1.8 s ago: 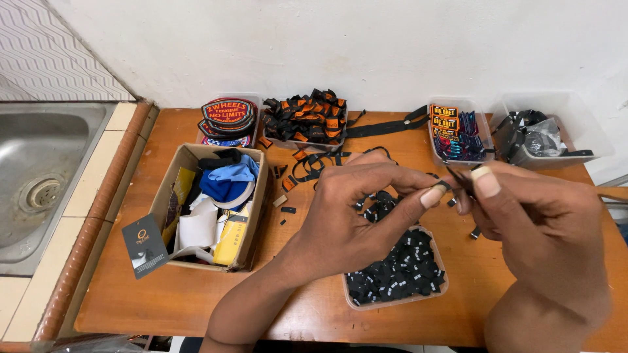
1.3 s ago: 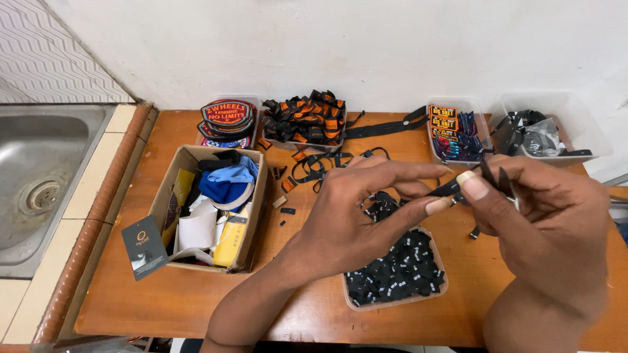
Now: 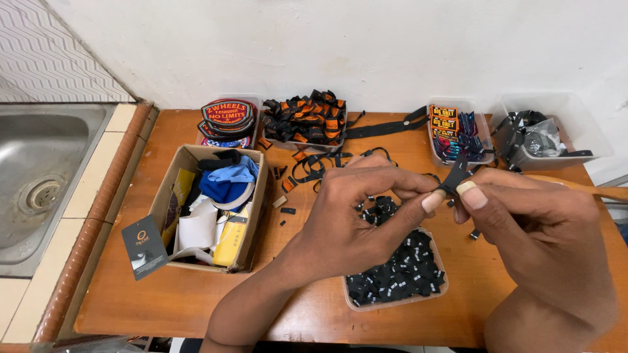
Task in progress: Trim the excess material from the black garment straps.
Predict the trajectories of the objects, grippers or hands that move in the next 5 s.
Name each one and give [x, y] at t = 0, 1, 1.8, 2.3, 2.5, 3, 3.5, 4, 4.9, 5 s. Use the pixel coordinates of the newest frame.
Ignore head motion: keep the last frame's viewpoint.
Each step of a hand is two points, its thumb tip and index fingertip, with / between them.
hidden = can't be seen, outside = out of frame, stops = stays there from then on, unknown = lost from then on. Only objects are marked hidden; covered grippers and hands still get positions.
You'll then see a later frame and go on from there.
black thread snips: [461, 199] [496, 186] [472, 188] [459, 198] [458, 197] [460, 187] [494, 183] [504, 178] [455, 194] [454, 194]
narrow black garment strap: [452, 179] [444, 193] [448, 176] [452, 180] [452, 180] [442, 187] [446, 190] [448, 176] stops
left hand: [437, 198]/[438, 197] [442, 207]/[445, 172] [435, 194]/[440, 184] [435, 196]/[439, 194] [435, 197]/[438, 194] [436, 196]/[438, 191] [440, 202]/[444, 169] [436, 195]/[438, 191] stops
right hand: [471, 189]/[482, 237] [463, 183]/[483, 211] [490, 185]/[462, 202] [467, 192]/[489, 241] [465, 191]/[480, 239] [477, 180]/[471, 221] [464, 178]/[494, 211] [526, 160]/[475, 151] [471, 188]/[463, 224] [467, 186]/[462, 225]

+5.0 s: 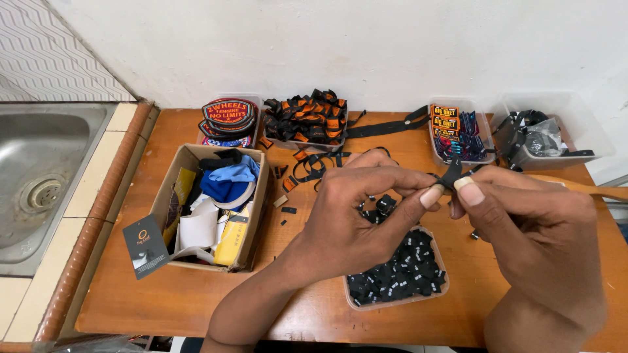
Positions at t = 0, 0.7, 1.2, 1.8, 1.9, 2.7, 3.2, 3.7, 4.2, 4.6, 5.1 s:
black thread snips: [456, 193] [465, 187] [519, 177] [483, 182] [470, 193] [459, 196] [462, 197] [456, 198] [471, 187] [498, 182] [490, 177]
narrow black garment strap: [449, 176] [444, 185] [460, 184] [451, 173] [451, 175] [452, 180] [449, 179] [452, 179] [445, 185] [448, 189] [452, 173]
left hand: [436, 194]/[439, 190] [437, 196]/[443, 187] [443, 204]/[447, 185] [435, 193]/[434, 190] [435, 193]/[437, 191] [438, 197]/[438, 195] [436, 195]/[437, 196] [437, 199]/[438, 195] [437, 196]/[443, 185] [442, 204]/[451, 166] [435, 194]/[439, 186]
right hand: [470, 185]/[464, 225] [484, 181]/[464, 212] [492, 169]/[489, 180] [502, 175]/[462, 175] [486, 186]/[457, 199] [472, 185]/[467, 227] [477, 186]/[482, 231] [467, 189]/[469, 229] [489, 173]/[459, 197] [468, 177]/[485, 204] [507, 169]/[474, 168]

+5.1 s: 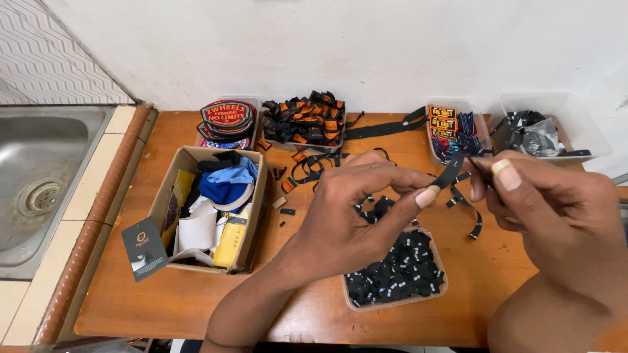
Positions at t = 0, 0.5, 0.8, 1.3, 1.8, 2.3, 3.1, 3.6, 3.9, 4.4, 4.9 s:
black thread snips: [486, 176] [449, 193] [446, 192] [471, 174] [509, 172] [500, 182] [456, 194] [451, 193] [450, 193] [485, 193] [513, 178]
narrow black garment strap: [447, 174] [446, 175] [443, 175] [434, 183] [451, 185] [445, 175] [449, 179] [444, 182] [441, 188] [436, 189] [453, 188]
left hand: [431, 194]/[435, 187] [430, 195]/[435, 189] [431, 194]/[432, 189] [436, 198]/[438, 169] [440, 210]/[444, 188] [431, 193]/[436, 179] [433, 195]/[433, 188] [432, 197]/[435, 190] [433, 198]/[437, 192] [436, 204]/[439, 191] [437, 207]/[436, 198]
right hand: [503, 169]/[470, 168] [458, 191]/[456, 216] [454, 188]/[446, 212] [487, 174]/[460, 169] [481, 168]/[474, 168] [518, 167]/[481, 161] [468, 185]/[470, 231] [463, 186]/[468, 229] [461, 187]/[449, 210] [453, 192]/[456, 186] [480, 172]/[484, 171]

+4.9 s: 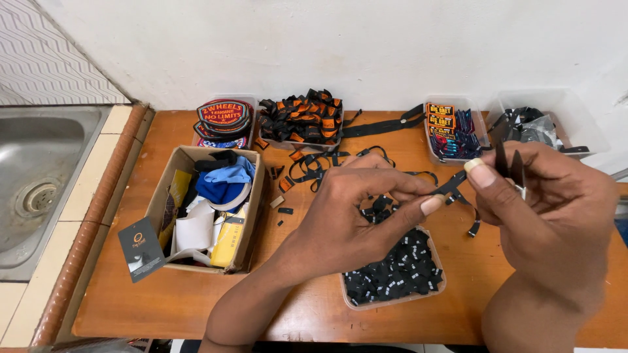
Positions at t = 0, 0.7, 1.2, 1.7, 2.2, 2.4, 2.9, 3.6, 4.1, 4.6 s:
black thread snips: [511, 173] [466, 188] [452, 192] [450, 193] [447, 190] [446, 191] [464, 185] [486, 193] [532, 177] [501, 186]
narrow black garment strap: [450, 183] [440, 170] [444, 173] [446, 175] [438, 176] [434, 184] [431, 181] [430, 179] [469, 173] [441, 174]
left hand: [435, 202]/[433, 193] [425, 192]/[430, 183] [426, 192]/[428, 187] [427, 194]/[431, 193] [428, 192]/[431, 195] [429, 195]/[433, 191] [425, 189]/[427, 188] [428, 195]/[434, 187] [456, 191]/[460, 175] [434, 184]/[430, 180]
right hand: [478, 167]/[482, 166] [485, 178]/[454, 194] [466, 180]/[468, 230] [464, 179]/[468, 228] [462, 176]/[461, 225] [459, 176]/[464, 229] [483, 174]/[449, 181] [443, 175]/[447, 184] [490, 161]/[485, 177] [530, 176]/[485, 144]

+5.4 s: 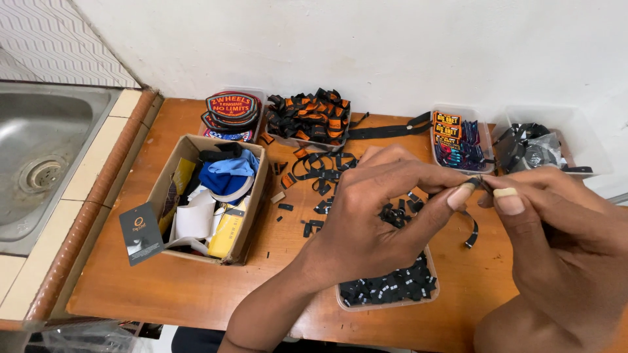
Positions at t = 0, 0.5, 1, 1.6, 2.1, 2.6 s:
narrow black garment strap: [474, 181] [475, 182] [476, 181] [487, 190] stops
left hand: [460, 193]/[466, 183] [464, 193]/[467, 187] [466, 192]/[469, 188] [476, 203]/[477, 196] stops
right hand: [508, 185]/[488, 179] [506, 184]/[484, 194] [517, 184]/[490, 186] [515, 191]/[487, 189] [512, 189]/[485, 202] [509, 189]/[485, 202]

